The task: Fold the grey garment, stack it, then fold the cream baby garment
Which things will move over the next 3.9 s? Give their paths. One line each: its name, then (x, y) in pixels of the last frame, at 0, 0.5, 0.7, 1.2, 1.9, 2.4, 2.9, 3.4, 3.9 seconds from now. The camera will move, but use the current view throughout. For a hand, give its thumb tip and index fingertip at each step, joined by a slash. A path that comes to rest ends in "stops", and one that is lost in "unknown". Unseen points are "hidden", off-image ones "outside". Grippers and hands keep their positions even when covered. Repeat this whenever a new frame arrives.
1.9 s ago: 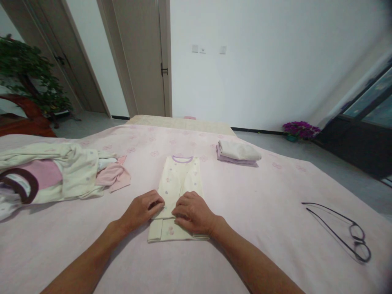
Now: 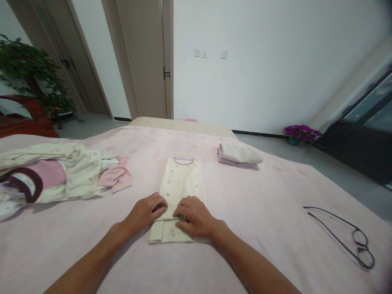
left hand: (165, 208)/(165, 210) (167, 220)/(165, 210) (167, 215)/(166, 210) (147, 186)/(148, 186) (146, 186)/(147, 186) (147, 187)/(149, 187) stops
right hand: (177, 227)/(176, 218) (178, 218)/(177, 218) (179, 215)/(178, 216) (179, 212)/(178, 213) stops

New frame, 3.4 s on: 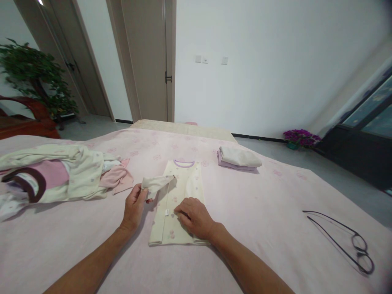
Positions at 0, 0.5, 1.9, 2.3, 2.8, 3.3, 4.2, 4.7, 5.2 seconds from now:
left hand: (149, 188)/(150, 188) (149, 190)/(151, 189) (151, 180)/(153, 176) (156, 181)/(158, 178) (165, 216)/(167, 217) (160, 200)/(161, 202) (179, 188)/(180, 177) (176, 222)/(177, 215) (181, 212)/(181, 215)
right hand: (180, 215)/(177, 216) (180, 214)/(177, 214) (174, 197)/(170, 182) (178, 189)/(178, 186) (185, 189)/(181, 187) (186, 189)/(184, 179) unknown

